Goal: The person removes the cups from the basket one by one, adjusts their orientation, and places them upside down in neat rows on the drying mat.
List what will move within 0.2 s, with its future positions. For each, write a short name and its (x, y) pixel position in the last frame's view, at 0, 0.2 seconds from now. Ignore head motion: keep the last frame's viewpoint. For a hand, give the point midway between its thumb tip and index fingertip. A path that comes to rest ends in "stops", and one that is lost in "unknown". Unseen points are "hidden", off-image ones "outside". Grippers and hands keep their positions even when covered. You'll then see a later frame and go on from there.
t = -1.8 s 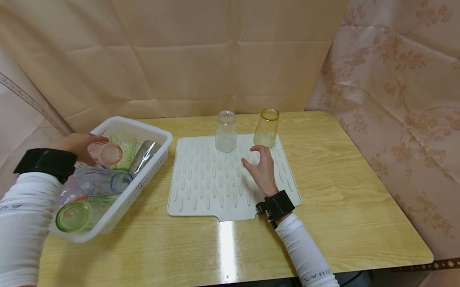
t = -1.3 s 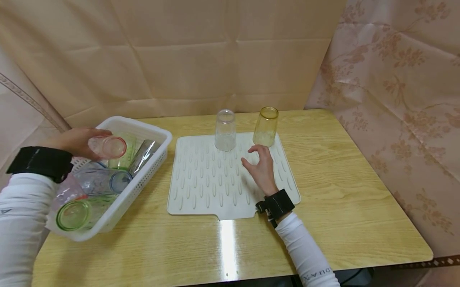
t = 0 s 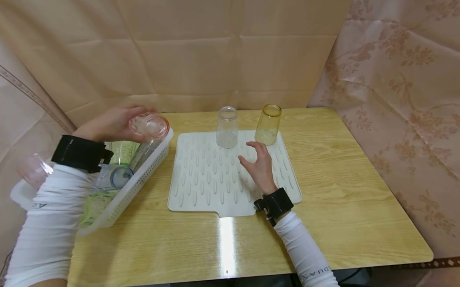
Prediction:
small pink transparent cup: (149, 126) (160, 125)
left hand: (152, 127) (163, 127)

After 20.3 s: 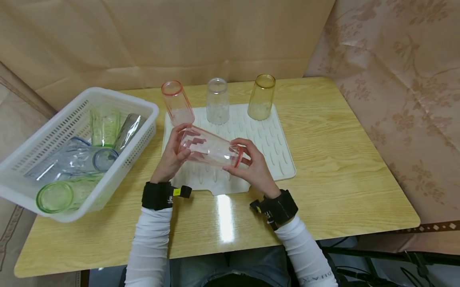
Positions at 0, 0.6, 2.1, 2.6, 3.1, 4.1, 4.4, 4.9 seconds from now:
large pink transparent cup: (210, 147) (210, 146) (221, 140) (221, 138) (222, 137) (232, 136) (243, 131) (254, 123)
left hand: (192, 135) (194, 139) (218, 144) (218, 144) (220, 143) (221, 144) (211, 149) (191, 155)
right hand: (229, 155) (231, 149) (226, 137) (232, 137) (226, 137) (230, 132) (241, 125) (252, 117)

